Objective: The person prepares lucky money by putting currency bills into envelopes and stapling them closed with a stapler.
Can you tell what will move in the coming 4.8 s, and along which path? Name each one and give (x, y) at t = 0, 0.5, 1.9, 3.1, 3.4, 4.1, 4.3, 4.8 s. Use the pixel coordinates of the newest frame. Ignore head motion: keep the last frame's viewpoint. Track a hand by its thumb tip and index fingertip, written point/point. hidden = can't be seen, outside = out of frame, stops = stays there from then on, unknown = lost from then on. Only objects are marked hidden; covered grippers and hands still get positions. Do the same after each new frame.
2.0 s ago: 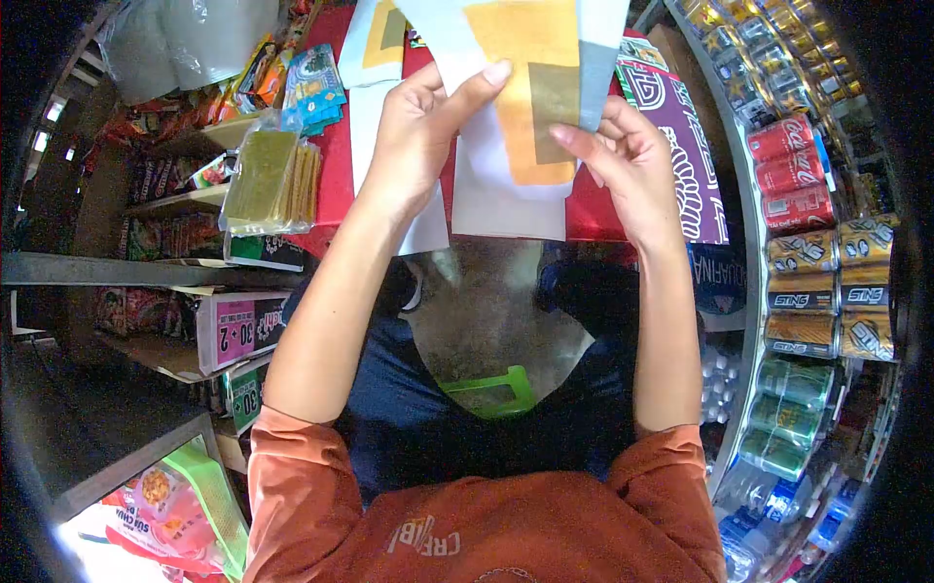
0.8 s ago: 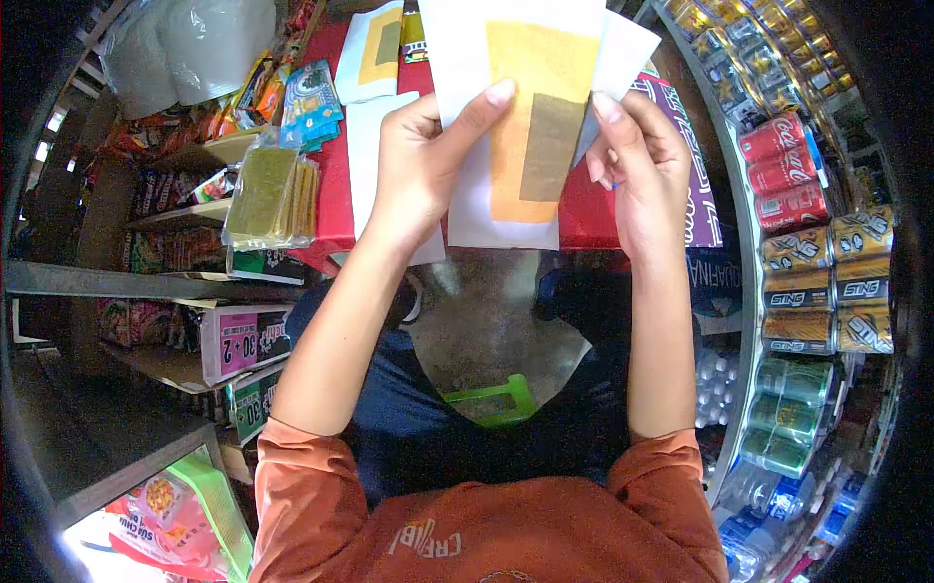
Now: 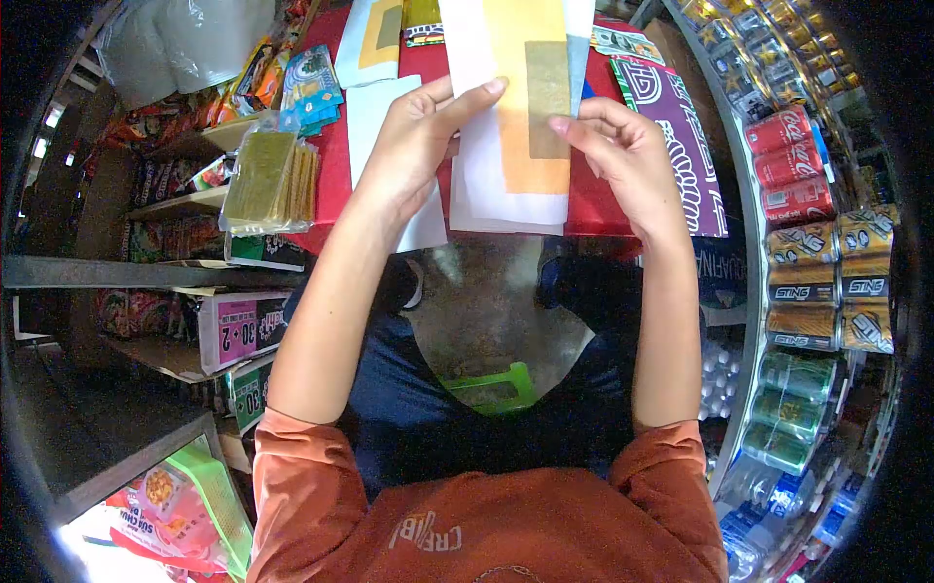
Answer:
white paper sheets with orange and gold patch: (517, 95) (507, 125) (537, 105) (542, 104) (542, 103) (557, 105) (567, 106) (543, 118)
left hand: (496, 89)/(505, 88) (485, 85)/(497, 83) (511, 84)/(528, 92) (517, 86)/(532, 91) (518, 86)/(533, 92) (541, 112)/(546, 111) (550, 129)/(550, 130) (528, 140)/(525, 140)
right hand: (559, 126)/(559, 126) (538, 160)/(536, 162) (614, 81)/(577, 65) unknown

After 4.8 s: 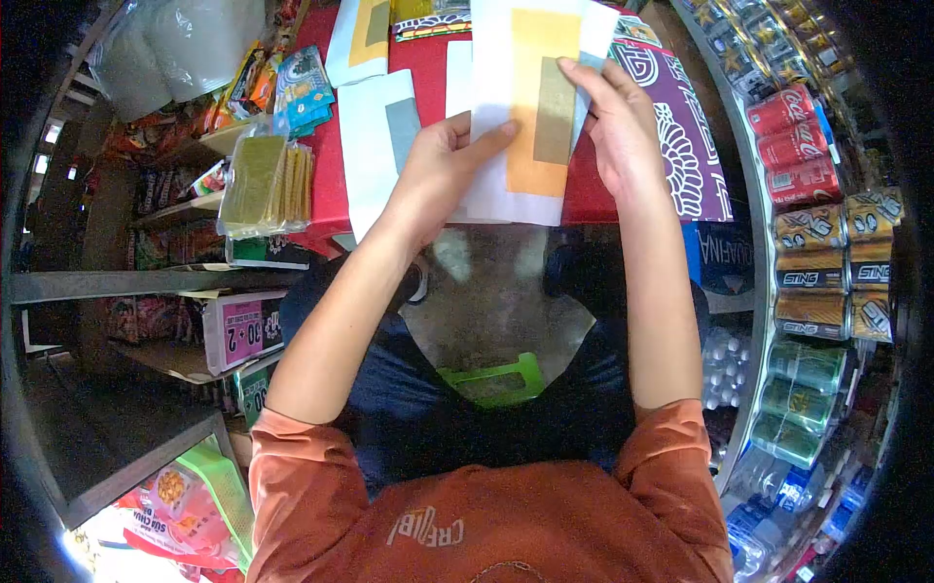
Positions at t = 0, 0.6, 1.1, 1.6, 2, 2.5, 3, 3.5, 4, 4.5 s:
white paper sheets with orange and gold patch: (531, 105) (509, 130) (500, 130) (500, 130) (500, 128) (500, 128) (496, 121) stops
left hand: (516, 128)/(515, 129) (466, 130)/(443, 92) (490, 183)/(492, 135) (491, 226)/(498, 151) (485, 215)/(494, 149) (484, 216)/(496, 147) (486, 246)/(489, 174) (476, 241)/(489, 178) (469, 243)/(487, 182) (455, 222)/(469, 156)
right hand: (571, 65)/(563, 54) (518, 91)/(543, 71) (513, 94)/(555, 61) (521, 97)/(554, 52) (521, 95)/(553, 51) (522, 97)/(555, 56) (538, 209)/(548, 163) (523, 240)/(527, 189) (516, 254)/(522, 193) (522, 246)/(503, 170)

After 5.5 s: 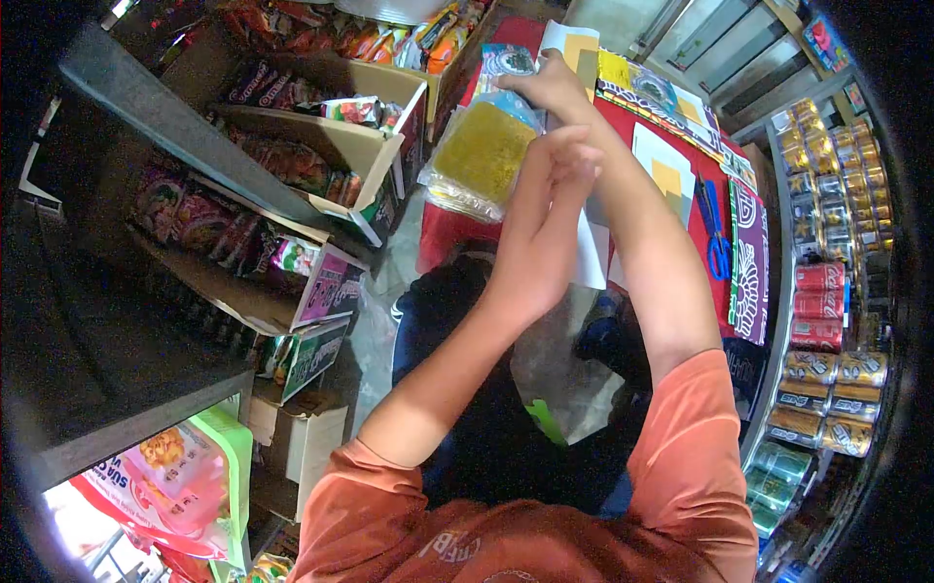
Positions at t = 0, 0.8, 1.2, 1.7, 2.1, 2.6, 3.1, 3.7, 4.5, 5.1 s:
bunch of blue banknotes: (508, 70) (546, 79) (660, 136) (717, 226) (726, 246) (724, 240) (725, 237) (725, 240) (741, 242) (745, 243)
left hand: (582, 164)/(584, 133) (592, 167)/(594, 142) (614, 183)/(593, 142) (719, 220)/(705, 236) (723, 233)/(723, 252) (724, 235)/(720, 244) (717, 230)/(720, 236) (713, 222)/(715, 230) (518, 60)/(512, 58) (663, 72)/(631, 54)
right hand: (496, 81)/(543, 60) (553, 61)/(564, 49) (690, 134)/(675, 116) (732, 238)/(725, 229) (735, 261)/(727, 257) (741, 253)/(725, 244) (745, 250)/(731, 236) (747, 252)/(733, 236) (759, 256)/(749, 240) (765, 254)/(752, 238)

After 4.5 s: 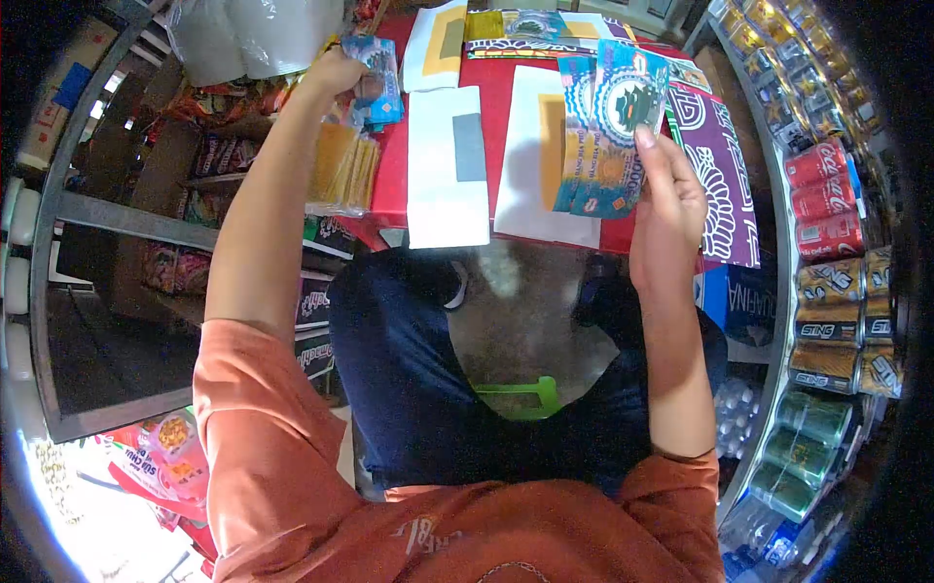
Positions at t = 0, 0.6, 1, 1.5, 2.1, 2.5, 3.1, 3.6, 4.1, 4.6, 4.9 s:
bunch of blue banknotes: (606, 131) (605, 130) (590, 139) (582, 144) (583, 143) (578, 140) stops
left hand: (371, 65)/(371, 65) (414, 14)/(415, 13) (563, 141)/(573, 144) (552, 130)/(564, 142) (560, 132)/(567, 147) (560, 130)/(573, 140) (557, 130)/(566, 131) (562, 132)/(569, 129) (554, 131)/(560, 125) (542, 120)/(553, 121) (541, 125)/(550, 117)
right hand: (646, 138)/(631, 126) (645, 132)/(630, 122) (624, 145)/(615, 138) (622, 142)/(617, 140) (611, 148)/(608, 136) (603, 150)/(594, 134) (599, 150)/(589, 134) (600, 150)/(588, 135) (600, 152)/(589, 135) stops

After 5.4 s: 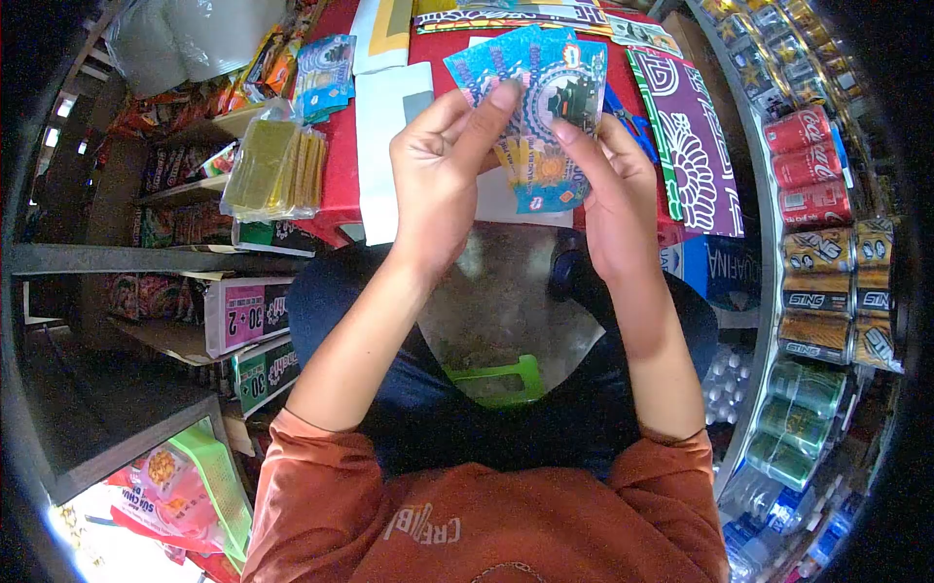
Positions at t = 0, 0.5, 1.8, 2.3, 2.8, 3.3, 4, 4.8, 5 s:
bunch of blue banknotes: (539, 117) (537, 118) (517, 136) (518, 143) (508, 157) stops
left hand: (504, 97)/(515, 86) (518, 107)/(524, 93) (509, 112)/(516, 104) (482, 101)/(469, 84) (479, 135)/(457, 94) (518, 193)/(515, 151) (462, 173)/(499, 142) (473, 188)/(508, 163) (476, 192)/(509, 170)
right hand: (565, 126)/(555, 106) (564, 129)/(555, 112) (542, 163)/(539, 164) (540, 162)/(544, 169) (532, 161)/(543, 173) (540, 158)/(544, 171) (542, 157)/(552, 171) (537, 164)/(550, 178) (536, 164)/(550, 176)

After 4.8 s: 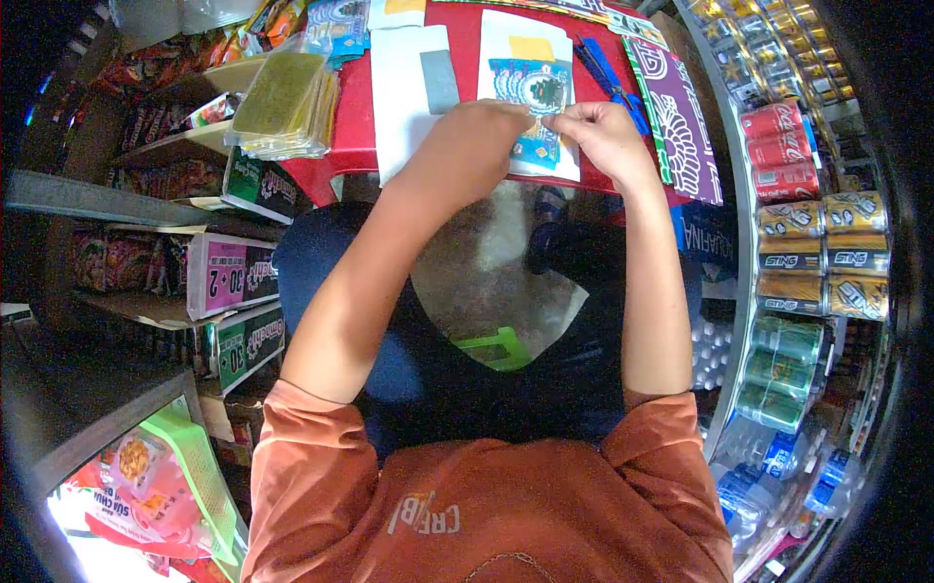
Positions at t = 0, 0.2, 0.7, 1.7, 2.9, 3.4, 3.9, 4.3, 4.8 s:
gold foil sheet packet: (279, 95) (279, 95) (279, 95) (279, 95) (279, 95) (279, 95) (279, 95) (279, 95) (290, 74)
left hand: (500, 133)/(531, 115) (500, 138)/(530, 122) (497, 142)/(527, 124) (498, 148)/(528, 122) (503, 141)/(530, 121) (507, 146)/(531, 122) (494, 92)/(509, 40) (322, 73)/(243, 25) (316, 83)/(256, 29)
right hand: (548, 123)/(558, 137) (547, 123)/(557, 136) (561, 115)/(566, 114) (539, 132)/(546, 92) (543, 212)/(571, 134) (544, 201)/(559, 138) (550, 165)/(563, 123) (532, 117)/(540, 61) (569, 127)/(581, 80)

